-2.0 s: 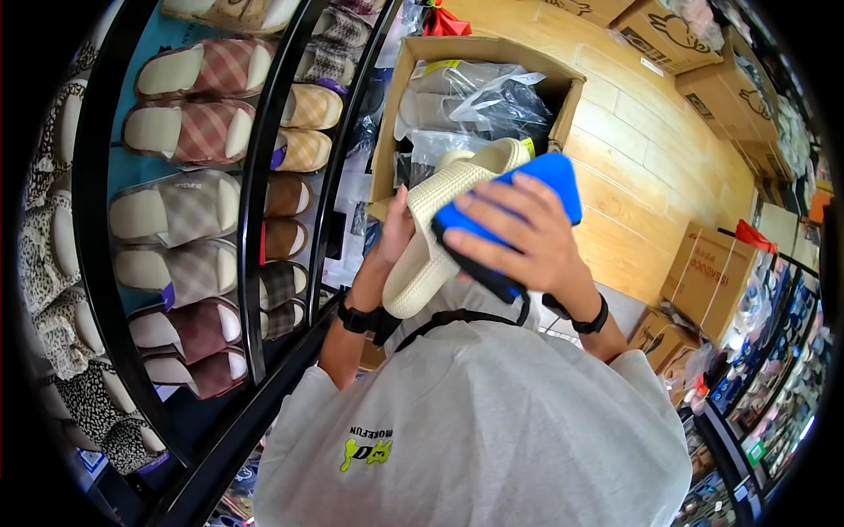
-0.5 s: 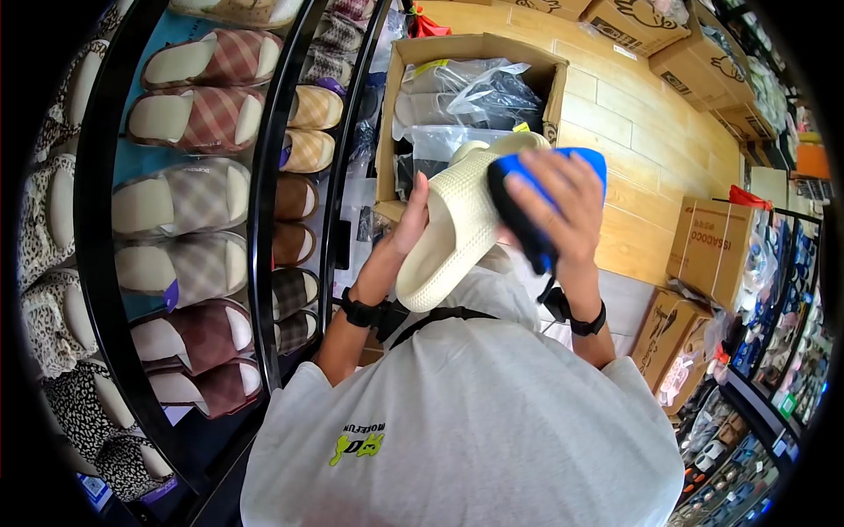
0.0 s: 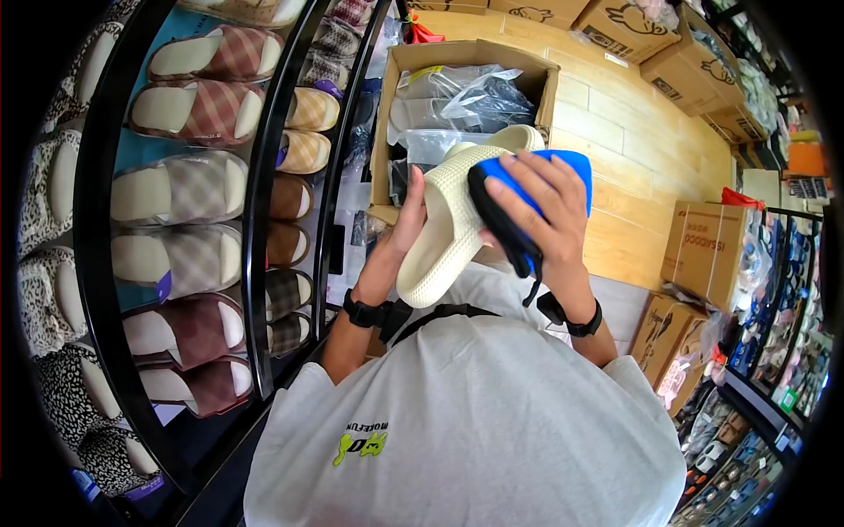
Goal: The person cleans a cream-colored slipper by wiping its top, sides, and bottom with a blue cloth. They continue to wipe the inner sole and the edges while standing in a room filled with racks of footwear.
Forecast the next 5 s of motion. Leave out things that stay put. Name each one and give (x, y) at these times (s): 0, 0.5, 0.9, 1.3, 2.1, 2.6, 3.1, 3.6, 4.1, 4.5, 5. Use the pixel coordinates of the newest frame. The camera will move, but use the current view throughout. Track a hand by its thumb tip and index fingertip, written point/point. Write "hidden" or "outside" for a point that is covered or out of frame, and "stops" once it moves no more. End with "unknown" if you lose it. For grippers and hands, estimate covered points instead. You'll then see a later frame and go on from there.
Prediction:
blue cloth with black trim: (530, 208) (523, 225) (526, 221) (518, 224) (518, 214) (509, 218) (498, 224) (507, 213) (518, 206) (515, 210) (533, 211)
right hand: (479, 225)/(485, 176) (470, 248)/(467, 207) (474, 245)/(472, 201) (468, 247)/(466, 204) (468, 236)/(464, 190) (461, 246)/(453, 206) (458, 256)/(438, 222) (474, 237)/(451, 209) (475, 232)/(467, 189) (482, 243)/(462, 209) (487, 233)/(485, 184)

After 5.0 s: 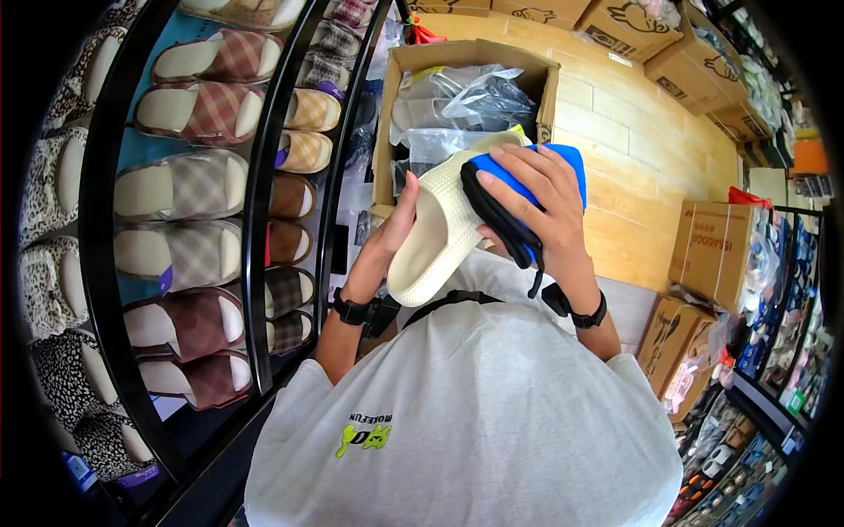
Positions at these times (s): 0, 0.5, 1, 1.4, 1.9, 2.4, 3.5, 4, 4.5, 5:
cream textured slipper: (446, 216) (445, 208) (389, 278) (338, 343) (378, 469) (420, 478) hidden hidden (366, 523) (358, 520)
blue cloth with black trim: (524, 200) (523, 181) (431, 169) (368, 311) (362, 476) outside outside outside outside outside
left hand: (401, 161)/(470, 166) (387, 185)/(440, 137) unknown
right hand: (478, 224)/(473, 173) (475, 211)/(487, 155) (407, 245)/(391, 189) (398, 361)/(351, 340) (404, 483)/(379, 494) outside outside outside outside outside

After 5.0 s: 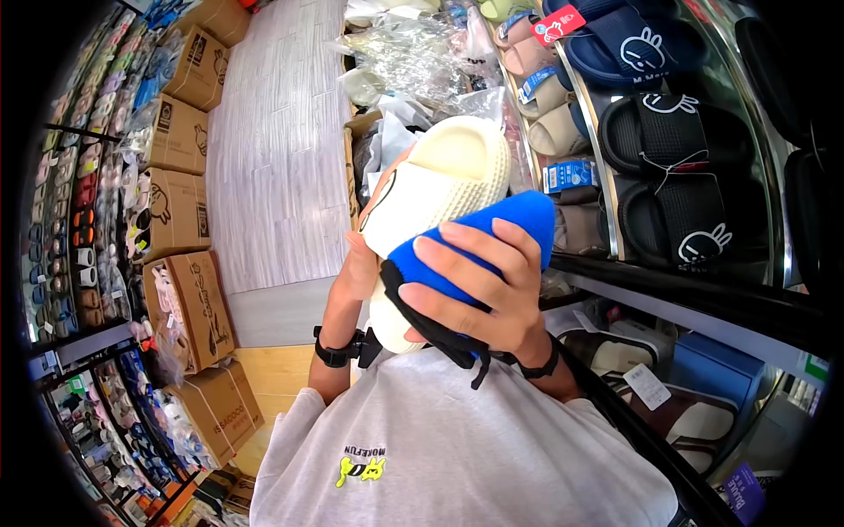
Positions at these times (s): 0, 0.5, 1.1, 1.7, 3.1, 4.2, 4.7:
cream textured slipper: (429, 221) (433, 217) (450, 217) (438, 218) hidden (439, 237) (440, 229)
blue cloth with black trim: (470, 270) (473, 264) (487, 267) (493, 254) (499, 226) (500, 244) (479, 248)
left hand: (335, 234)/(415, 156) (354, 231)/(416, 151) (346, 227)/(433, 144) (327, 215)/(423, 146) unknown
right hand: (405, 320)/(411, 275) (409, 310)/(413, 267) (422, 313)/(434, 265) (431, 288)/(441, 235) (443, 251)/(467, 183) (440, 274)/(454, 221) (417, 279)/(423, 230)

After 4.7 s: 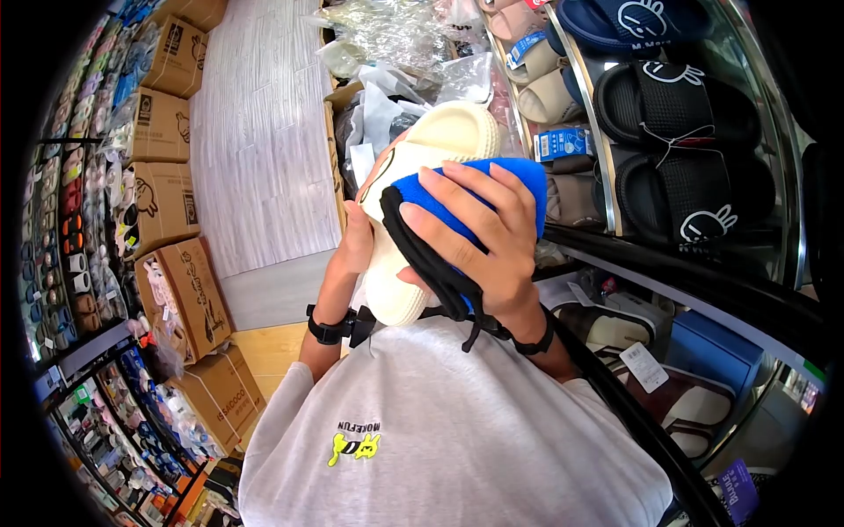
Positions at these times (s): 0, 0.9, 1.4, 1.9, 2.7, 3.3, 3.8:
cream textured slipper: (422, 206) (368, 216) (325, 235) hidden hidden hidden (122, 173)
blue cloth with black trim: (462, 229) (411, 257) (380, 266) (250, 346) (144, 348) (96, 244) (105, 146)
left hand: (341, 183)/(411, 134) (300, 234)/(351, 206) (234, 261)/(303, 206) unknown
right hand: (395, 265)/(397, 212) (371, 297)/(341, 273) (338, 316)/(302, 287) (246, 378)/(216, 372) (151, 364)/(135, 362) (100, 272)/(85, 261) (100, 182)/(92, 160)

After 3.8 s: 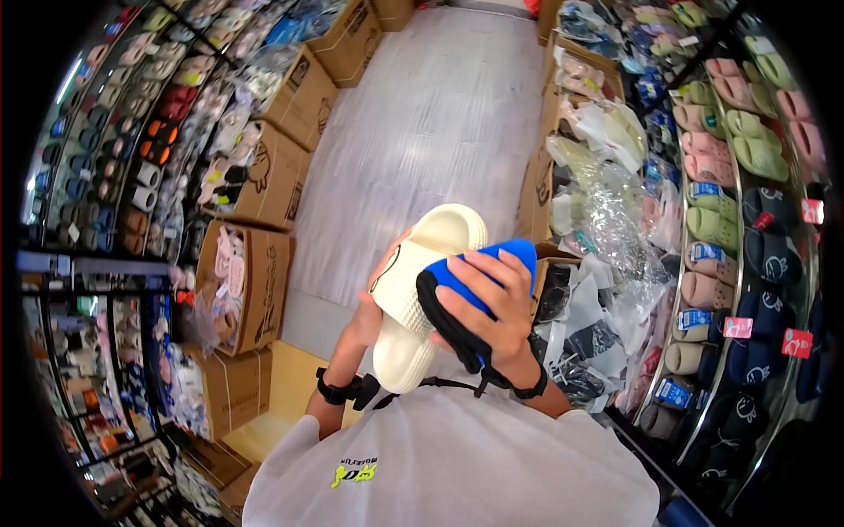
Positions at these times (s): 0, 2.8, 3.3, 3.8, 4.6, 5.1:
cream textured slipper: (419, 292) hidden hidden hidden (521, 477) (548, 453)
blue cloth with black trim: (475, 296) (616, 432) (546, 488) (458, 522) (501, 523) (538, 506)
right hand: (424, 324)/(431, 288) (596, 402)/(634, 408) (558, 448)/(577, 474) (484, 492)/(485, 521) (529, 493)/(528, 523) (563, 471)/(565, 505)

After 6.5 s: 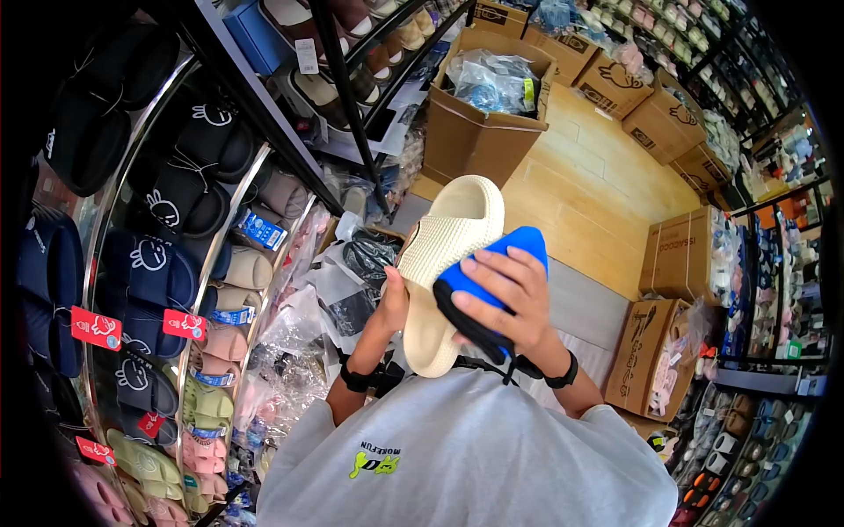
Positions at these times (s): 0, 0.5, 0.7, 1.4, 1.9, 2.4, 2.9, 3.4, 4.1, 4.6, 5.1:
cream textured slipper: (447, 272) (438, 264) (444, 262) (457, 262) (442, 254) (442, 254) (445, 256) (436, 257) (436, 265) (434, 266) hidden
blue cloth with black trim: (492, 287) (496, 266) (482, 288) (495, 291) (474, 288) (476, 277) (477, 279) (462, 289) (493, 247) (487, 259) (480, 273)
right hand: (447, 327)/(451, 289) (448, 303)/(454, 262) (445, 317)/(436, 295) (453, 318)/(453, 293) (434, 317)/(431, 291) (441, 305)/(438, 274) (431, 316)/(436, 282) (422, 325)/(419, 294) (452, 271)/(465, 225) (452, 287)/(455, 245) (453, 302)/(440, 280)

